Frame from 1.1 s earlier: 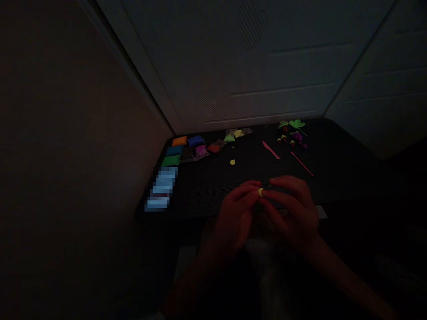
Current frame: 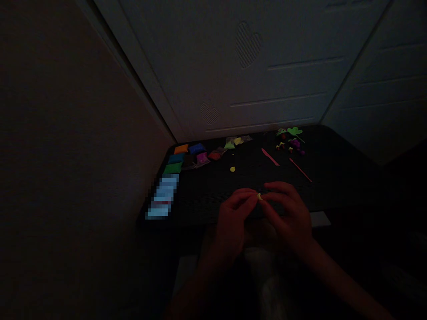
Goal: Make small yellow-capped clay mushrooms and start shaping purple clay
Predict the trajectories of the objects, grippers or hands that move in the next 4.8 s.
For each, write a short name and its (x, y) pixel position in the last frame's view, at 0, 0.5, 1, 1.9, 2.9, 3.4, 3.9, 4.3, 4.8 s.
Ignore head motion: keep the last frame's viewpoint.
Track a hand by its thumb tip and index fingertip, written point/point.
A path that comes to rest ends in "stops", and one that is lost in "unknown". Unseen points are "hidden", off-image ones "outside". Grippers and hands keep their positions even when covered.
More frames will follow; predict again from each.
left hand: (255, 198)/(256, 195) (257, 200)/(257, 196) (257, 199)/(255, 194) (256, 197)/(256, 194) (258, 199)/(258, 198) (256, 208)/(260, 197) stops

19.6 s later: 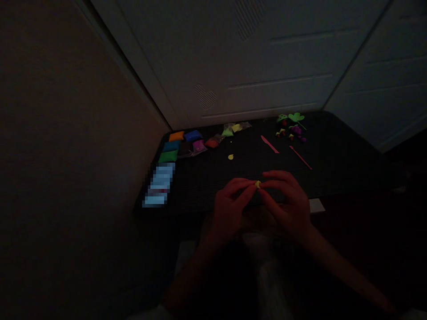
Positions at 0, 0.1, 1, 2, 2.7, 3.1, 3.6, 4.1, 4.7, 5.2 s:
left hand: (255, 187)/(258, 185) (255, 188)/(258, 186) (256, 190)/(259, 186) (256, 191)/(258, 185) (254, 191)/(251, 180) (253, 191)/(250, 179) (253, 190)/(245, 176) (256, 191)/(248, 178) (254, 195)/(259, 187) (252, 189)/(253, 181)

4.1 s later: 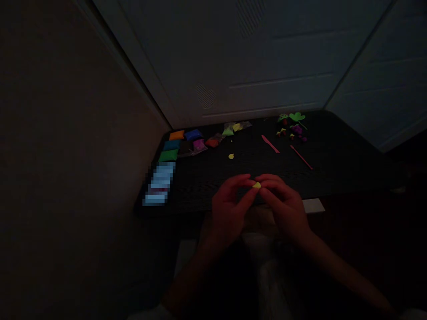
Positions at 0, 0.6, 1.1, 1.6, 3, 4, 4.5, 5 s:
small yellow clay piece: (257, 185) (259, 190) (254, 184) (243, 179) (257, 185) (258, 186) (258, 186) (254, 184)
left hand: (256, 191)/(248, 177) (254, 195)/(260, 186) (252, 189)/(254, 180) (240, 179)/(242, 177) (251, 186)/(253, 182) (251, 185)/(252, 181) (254, 185)/(257, 184) (252, 185)/(252, 183)

